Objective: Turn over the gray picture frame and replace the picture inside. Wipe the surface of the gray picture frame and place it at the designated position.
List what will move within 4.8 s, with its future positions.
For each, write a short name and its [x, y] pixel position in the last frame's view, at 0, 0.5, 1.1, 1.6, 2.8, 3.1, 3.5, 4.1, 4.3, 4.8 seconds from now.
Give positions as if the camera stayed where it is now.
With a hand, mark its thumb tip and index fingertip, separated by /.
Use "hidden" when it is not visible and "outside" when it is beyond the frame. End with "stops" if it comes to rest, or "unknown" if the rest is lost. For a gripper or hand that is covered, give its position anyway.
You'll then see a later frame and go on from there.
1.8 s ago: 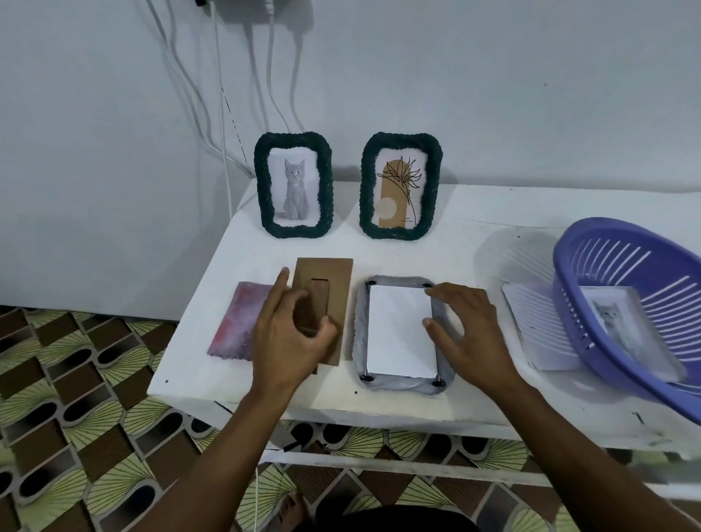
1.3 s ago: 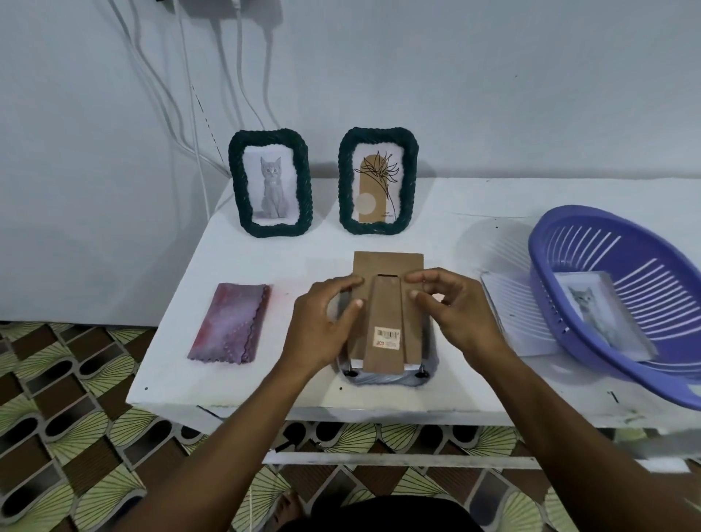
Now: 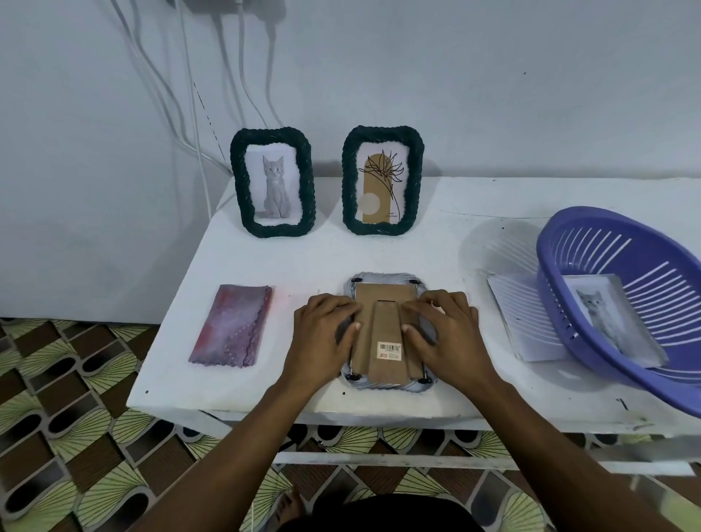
gray picture frame: [387, 332] [387, 332] [387, 332] [386, 330] [354, 319] [356, 315] [303, 299] [375, 317] [379, 322] [377, 328]
brown cardboard frame backing: [387, 331] [387, 330] [387, 330] [388, 330] [352, 316] [353, 312] hidden hidden hidden hidden
folded pink-purple cloth: [231, 325] [231, 325] [231, 325] [231, 325] [231, 325] [231, 325] [231, 325] [231, 325] [231, 325] [251, 325]
left hand: [356, 320]/[358, 305] [361, 297]/[359, 277] [363, 287]/[362, 277] [360, 378]/[362, 344] [411, 353]/[407, 307] [416, 345]/[406, 304] [309, 291]/[313, 258] [345, 333]/[344, 296] [350, 339]/[347, 305] [265, 317]/[275, 302]
right hand: [408, 324]/[407, 307] [417, 296]/[416, 284] [412, 294]/[411, 279] [424, 374]/[416, 351] [446, 325]/[442, 305] [443, 326]/[439, 307] [388, 317]/[379, 298] [412, 313]/[409, 286] [414, 319]/[411, 295] [414, 323]/[412, 306]

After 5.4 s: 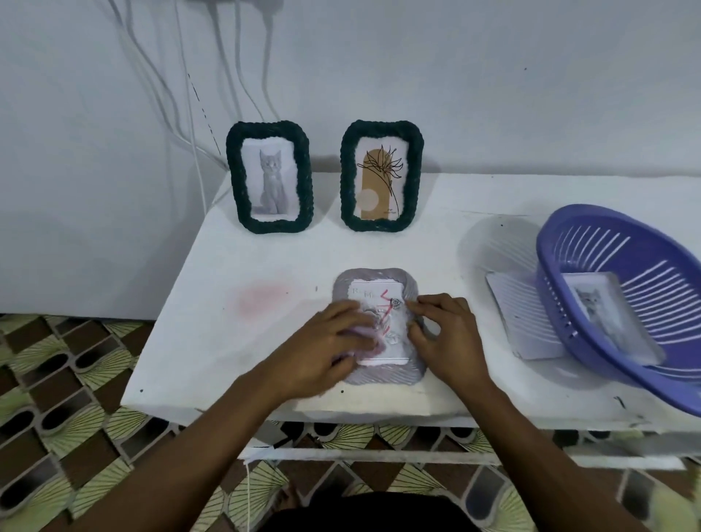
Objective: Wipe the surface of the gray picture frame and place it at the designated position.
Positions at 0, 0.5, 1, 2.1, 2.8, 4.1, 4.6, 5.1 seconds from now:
gray picture frame: [378, 326] [379, 327] [380, 327] [380, 326] [379, 326] [397, 301] [458, 206] [490, 177]
folded pink-purple cloth: [361, 340] [376, 319] [378, 288] [350, 347] [270, 315] [223, 323] stops
left hand: [356, 353]/[376, 342] [373, 329]/[388, 316] [381, 302]/[391, 287] [356, 367]/[373, 354] [270, 312]/[285, 296] [362, 300]/[363, 267] [423, 216]/[444, 187] [459, 193]/[483, 154]
right hand: [413, 322]/[408, 304] [414, 321]/[408, 304] [414, 322]/[409, 304] [416, 321]/[410, 303] [415, 321]/[410, 304] [427, 295]/[429, 268] [498, 216]/[498, 192] [532, 190]/[523, 171]

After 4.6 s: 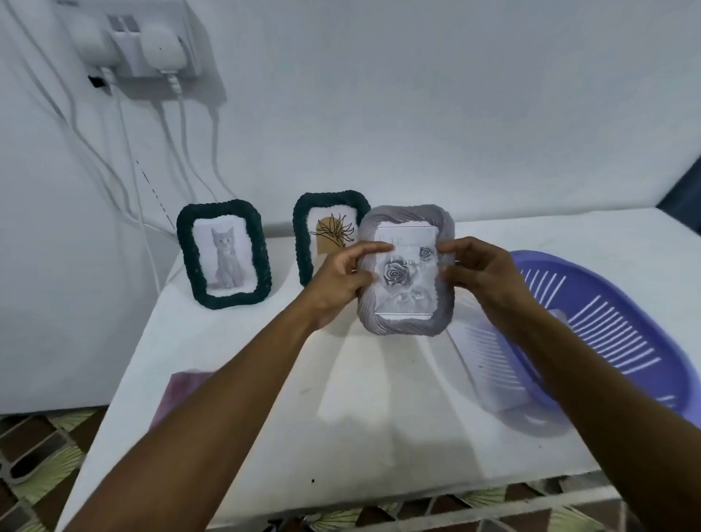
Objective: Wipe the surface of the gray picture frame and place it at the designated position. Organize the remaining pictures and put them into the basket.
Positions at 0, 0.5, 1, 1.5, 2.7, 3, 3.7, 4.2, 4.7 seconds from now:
gray picture frame: [405, 270] [433, 236] [440, 235] stops
loose cat pictures: [490, 364] [490, 364] [490, 364] [491, 361] [435, 313] [437, 327] [442, 340] [481, 320] [580, 349]
left hand: [376, 281]/[392, 252] [409, 251]/[424, 215] [412, 251]/[434, 221] [485, 360]/[453, 313] [405, 319]/[411, 287] [416, 322]/[414, 290] [420, 334]/[416, 285] [452, 341]/[475, 309] [545, 351]/[531, 317]
right hand: [444, 274]/[440, 253] [474, 242]/[462, 227] [480, 241]/[469, 228] [484, 295]/[476, 276] [482, 295]/[491, 269] [440, 327]/[480, 291] [457, 347]/[453, 335] [503, 328]/[496, 308] [601, 348]/[584, 326]

